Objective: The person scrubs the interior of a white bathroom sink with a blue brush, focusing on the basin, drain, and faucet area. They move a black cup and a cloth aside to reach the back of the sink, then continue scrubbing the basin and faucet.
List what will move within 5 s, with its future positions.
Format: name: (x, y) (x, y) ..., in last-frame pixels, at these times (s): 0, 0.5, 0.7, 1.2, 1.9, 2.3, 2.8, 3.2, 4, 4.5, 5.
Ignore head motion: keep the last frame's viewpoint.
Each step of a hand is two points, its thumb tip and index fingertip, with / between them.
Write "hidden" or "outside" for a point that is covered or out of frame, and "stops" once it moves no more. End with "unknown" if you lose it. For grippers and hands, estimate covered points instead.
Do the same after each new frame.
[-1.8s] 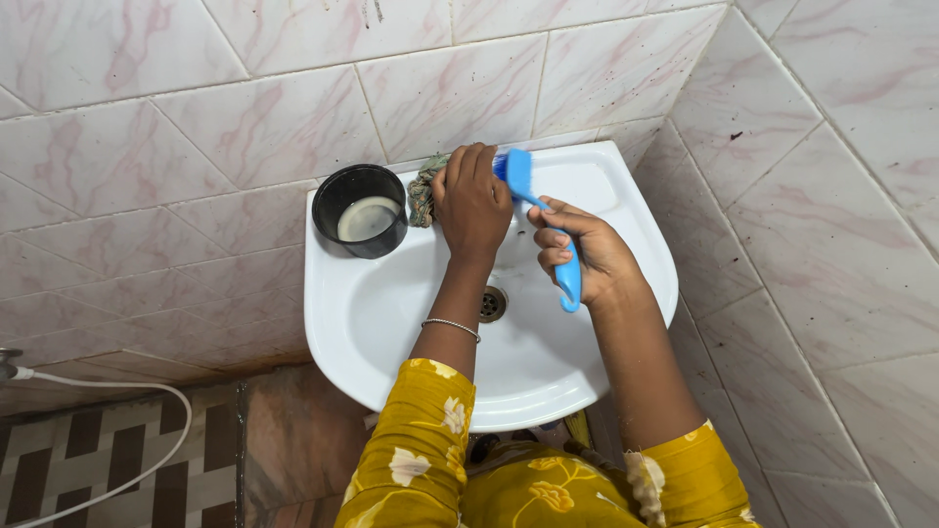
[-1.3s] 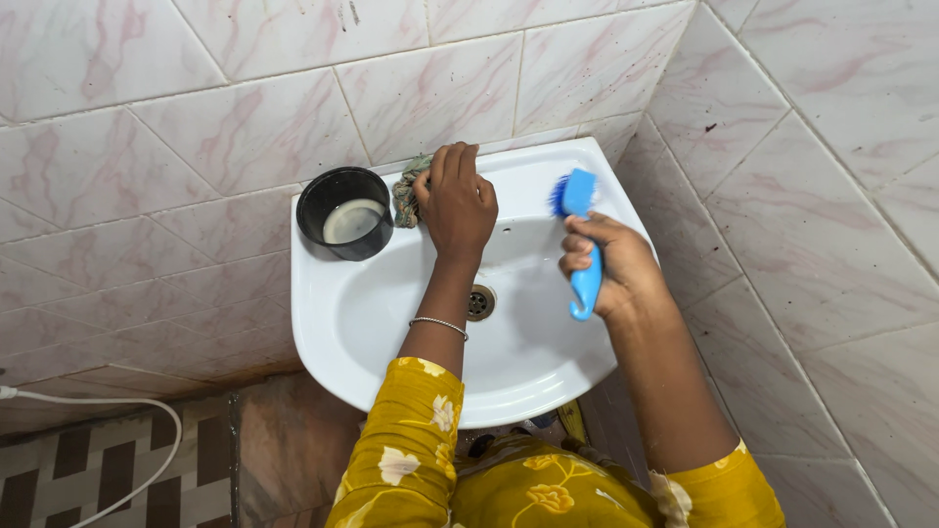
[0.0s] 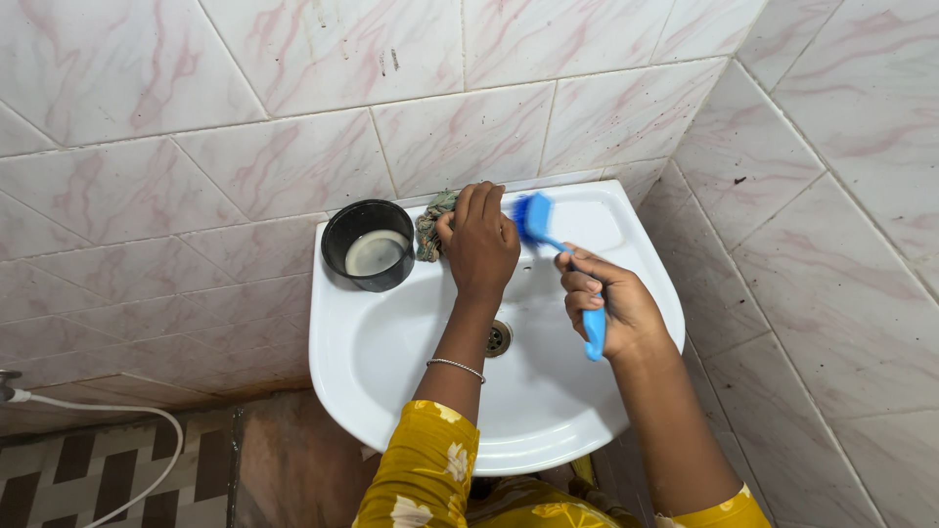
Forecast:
blue scrub brush: (571, 260) (577, 270) (593, 280) (603, 283) (603, 302) (605, 298) (631, 298) (629, 306) (655, 314) (645, 320) (602, 286)
left hand: (500, 216)/(499, 189) (500, 219)/(501, 191) (499, 219)/(500, 193) (498, 221)/(499, 193) (498, 219)/(499, 189) (502, 222)/(502, 190) (508, 249)/(509, 217) (540, 282)/(527, 231) (545, 284)/(529, 232) (545, 281)/(529, 231) (543, 270)/(533, 233)
right hand: (579, 255)/(570, 245) (579, 266)/(571, 255) (585, 270)/(578, 259) (596, 275)/(589, 264) (595, 292)/(589, 272) (598, 288)/(592, 271) (626, 295)/(633, 269) (622, 302)/(628, 274) (644, 305)/(638, 284) (639, 313)/(640, 287) (601, 282)/(598, 246)

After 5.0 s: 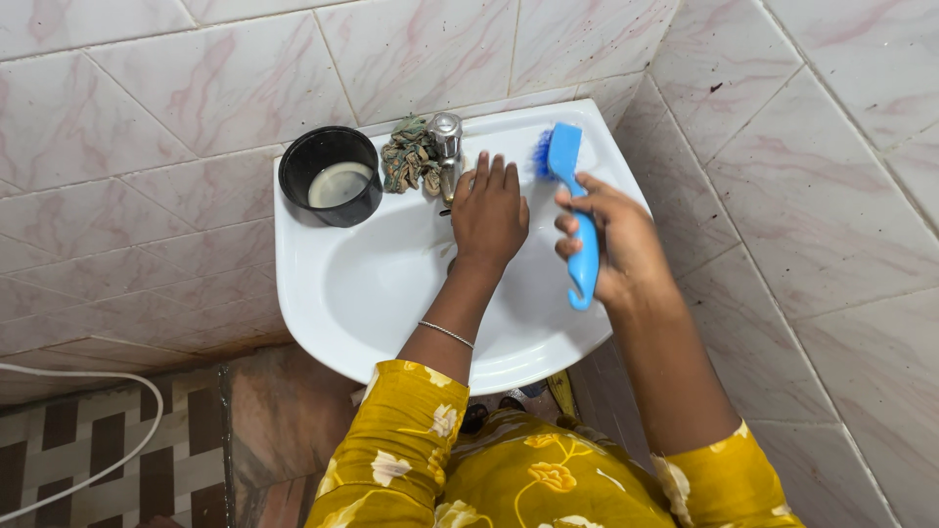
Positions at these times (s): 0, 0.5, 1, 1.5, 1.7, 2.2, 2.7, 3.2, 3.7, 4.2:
blue scrub brush: (580, 207) (548, 176) (549, 168) (559, 167) (543, 171) (550, 170) (550, 171) (551, 170) (565, 169) (582, 169)
left hand: (521, 201)/(508, 162) (476, 172)/(456, 112) (484, 176)/(456, 114) stops
right hand: (578, 200)/(575, 166) (550, 169)/(542, 152) (556, 156)/(546, 149) (559, 163)/(552, 151) (551, 162)/(536, 161) (556, 163)/(544, 157) (556, 163)/(541, 160) (558, 164)/(546, 160) (573, 161)/(564, 155) (578, 166)/(575, 150)

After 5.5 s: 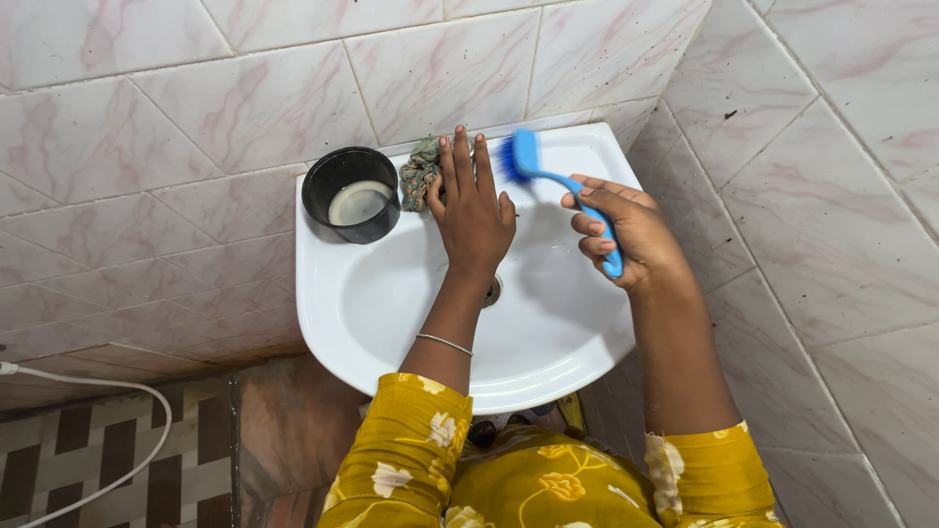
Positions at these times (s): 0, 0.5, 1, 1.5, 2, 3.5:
blue scrub brush: (578, 194) (612, 198) (610, 210) (607, 231) (592, 274) (484, 292)
left hand: (500, 196)/(477, 135) (501, 196)/(475, 134) (500, 195)/(476, 134) (502, 195)/(477, 135) (499, 227)/(473, 161) (419, 311)/(401, 274)
right hand: (585, 191)/(577, 177) (611, 208)/(605, 186) (616, 220)/(604, 205) (614, 228)/(605, 218) (586, 298)/(574, 268) (500, 294)/(495, 282)

